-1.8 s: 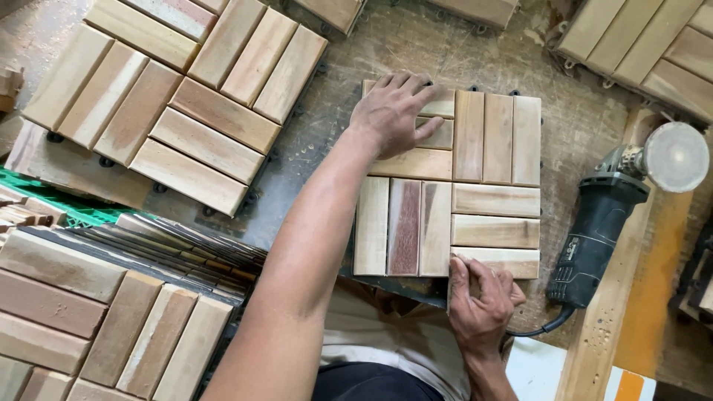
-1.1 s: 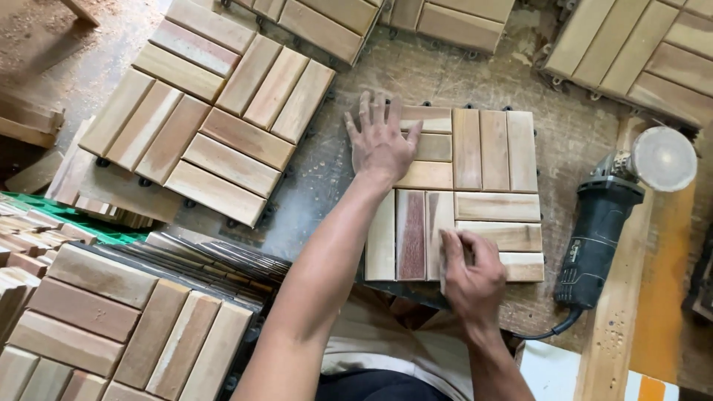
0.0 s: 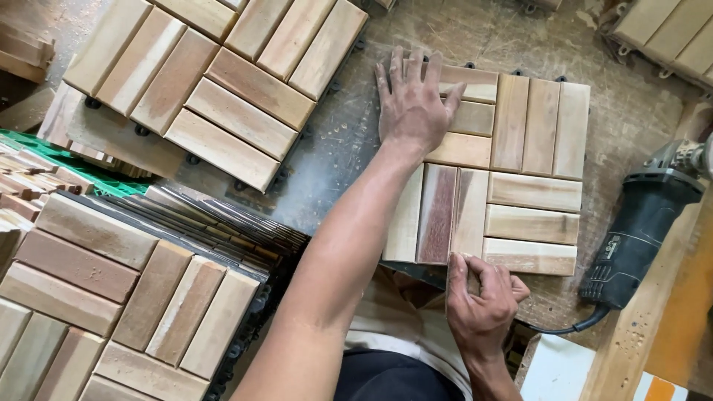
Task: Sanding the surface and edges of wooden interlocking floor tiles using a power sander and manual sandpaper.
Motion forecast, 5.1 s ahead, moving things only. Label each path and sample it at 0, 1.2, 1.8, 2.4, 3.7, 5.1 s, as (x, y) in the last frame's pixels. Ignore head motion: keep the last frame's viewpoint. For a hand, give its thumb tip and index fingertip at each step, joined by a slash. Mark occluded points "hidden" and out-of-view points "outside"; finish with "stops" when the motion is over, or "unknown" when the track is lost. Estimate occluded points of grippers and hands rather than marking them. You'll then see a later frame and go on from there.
folded piece of sandpaper: (453, 268) (456, 251) (464, 251) (465, 183) (439, 180) (438, 177)
right hand: (452, 261)/(461, 263) (452, 248)/(461, 251) (461, 245)/(473, 230) (455, 172)/(460, 176) (429, 168)/(433, 176) (427, 161)/(431, 168)

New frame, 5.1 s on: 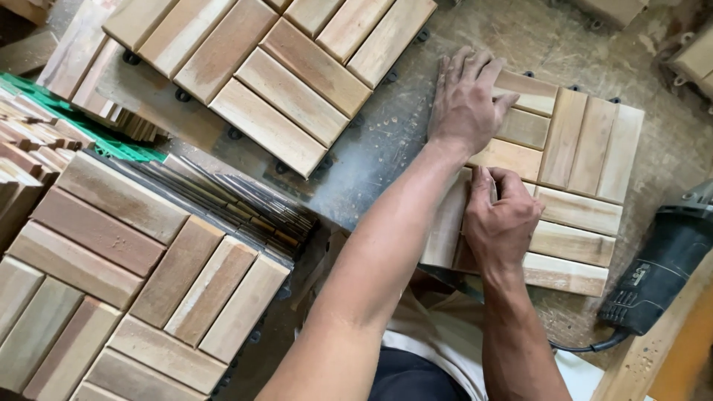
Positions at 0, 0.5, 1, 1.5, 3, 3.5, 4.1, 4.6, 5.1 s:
folded piece of sandpaper: (489, 187) (464, 236) (467, 293) (598, 270) (514, 199) (507, 267) (514, 204) (515, 228) (512, 306)
left hand: (517, 99)/(503, 57) (517, 100)/(503, 61) (515, 98)/(502, 59) (493, 229)/(471, 182) (555, 129)/(545, 91) (554, 130)/(546, 90) (555, 130)/(546, 93) (551, 122)/(549, 87) (548, 124)/(544, 93)
right hand: (482, 169)/(481, 176) (458, 240)/(463, 219) (461, 311)/(463, 288) (597, 272)/(594, 268) (517, 192)/(517, 185) (506, 270)/(507, 260) (517, 204)/(514, 199) (515, 224)/(515, 217) (513, 305)/(511, 294)

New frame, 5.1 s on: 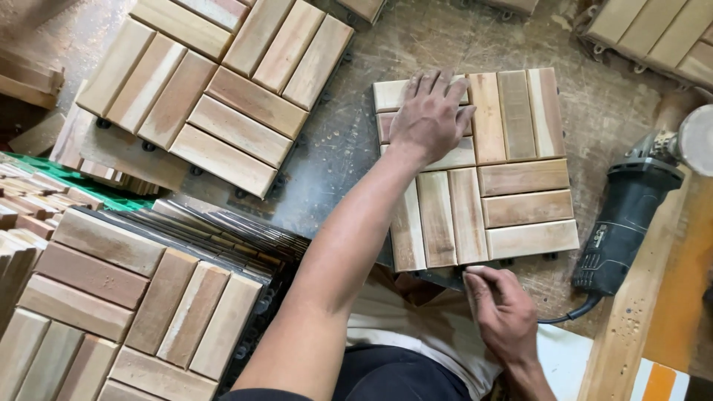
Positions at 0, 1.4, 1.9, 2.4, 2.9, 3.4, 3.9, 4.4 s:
square wooden slat floor tile: (476, 166) (477, 163) (479, 162) (478, 163) (479, 161) (481, 157) stops
folded piece of sandpaper: (470, 283) (463, 261) (454, 182) (462, 245) (457, 272) (431, 200) (432, 160) (430, 189)
left hand: (473, 109)/(465, 83) (427, 132)/(406, 97) (428, 132)/(412, 98) (426, 131)/(411, 98) (426, 129)/(423, 97) (415, 124)/(416, 87) (418, 118)/(420, 82) (420, 116)/(422, 81)
right hand: (470, 282)/(469, 271) (453, 265)/(461, 251) (447, 176)/(448, 176) (452, 245)/(456, 233) (449, 268)/(460, 251) (424, 199)/(434, 195) (429, 155)/(433, 155) (423, 188)/(429, 186)

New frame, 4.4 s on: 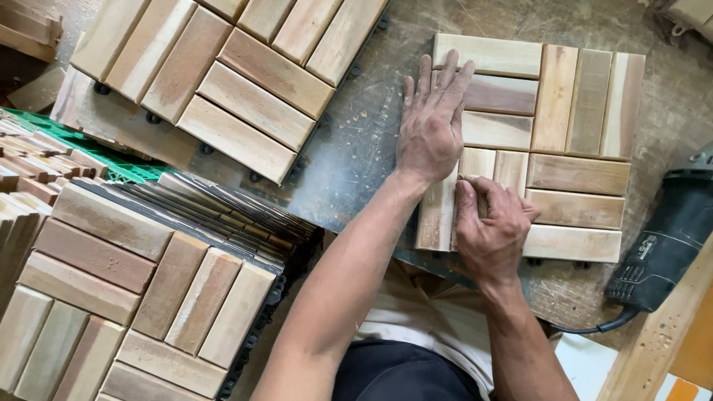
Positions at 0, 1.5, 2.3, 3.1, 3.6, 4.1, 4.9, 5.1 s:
folded piece of sandpaper: (465, 188) (470, 168) (460, 263) (596, 241) (517, 305) (520, 307) (478, 191) (482, 215)
left hand: (458, 102)/(468, 61) (462, 99)/(467, 62) (464, 100)/(469, 65) (462, 201)/(449, 149) (495, 100)/(479, 59) (543, 118)/(551, 77) (460, 141)/(432, 99) (459, 139)/(434, 97)
right hand: (458, 187)/(463, 184) (464, 165)/(466, 175) (458, 260)/(462, 255) (605, 230)/(614, 235) (520, 294)/(517, 293) (528, 288)/(522, 287) (471, 181)/(478, 185) (473, 209)/(477, 212)

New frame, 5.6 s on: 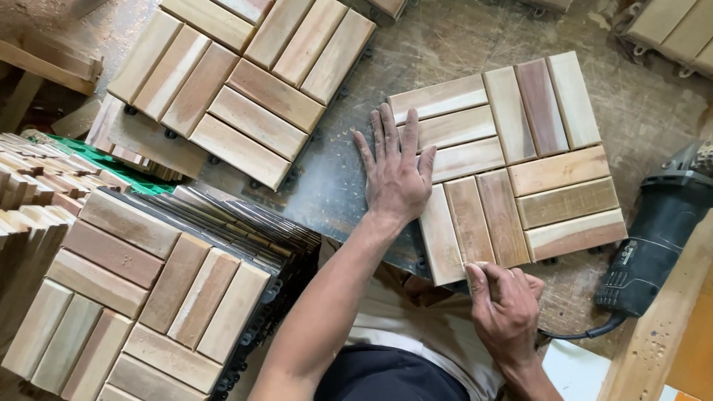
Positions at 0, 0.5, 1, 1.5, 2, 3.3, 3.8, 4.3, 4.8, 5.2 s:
square wooden slat floor tile: (507, 167) (507, 165) (509, 165) (509, 165) (512, 161) (516, 157) stops
folded piece of sandpaper: (472, 275) (457, 197) (451, 200) (466, 266) (449, 191) (510, 273) (502, 221) (498, 170) (500, 237) (503, 237)
left hand: (434, 149)/(411, 110) (435, 149)/(416, 111) (436, 143)/(418, 107) (434, 144)/(416, 107) (437, 139)/(417, 102) (440, 125)/(425, 85) stops
right hand: (468, 275)/(472, 270) (452, 191)/(459, 195) (445, 204)/(444, 197) (460, 276)/(464, 257) (450, 194)/(446, 183) (503, 275)/(529, 245) (495, 220)/(502, 208) (493, 161)/(498, 162) (491, 235)/(498, 230) (495, 233)/(501, 230)

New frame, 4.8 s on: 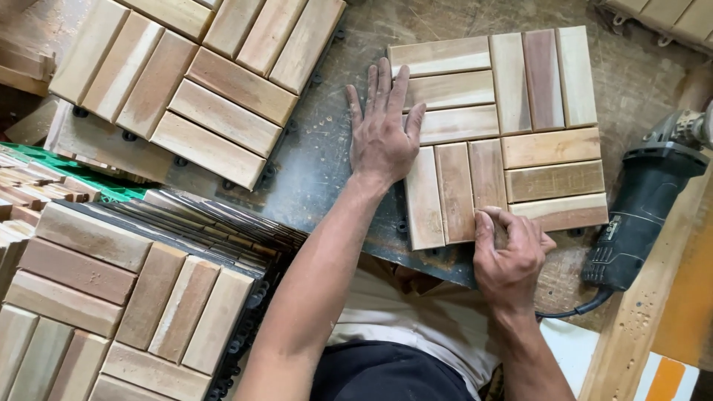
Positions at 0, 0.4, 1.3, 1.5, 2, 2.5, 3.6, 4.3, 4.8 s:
folded piece of sandpaper: (486, 222) (488, 221) (486, 213) (486, 236) (480, 232) (473, 163) (477, 208) (477, 198) (476, 268)
right hand: (476, 219)/(483, 214) (480, 218)/(487, 214) (478, 210)/(483, 205) (475, 236)/(483, 228) (472, 232)/(480, 218) (460, 157)/(468, 149) (463, 207)/(472, 194) (470, 198)/(473, 192) (468, 271)/(472, 257)

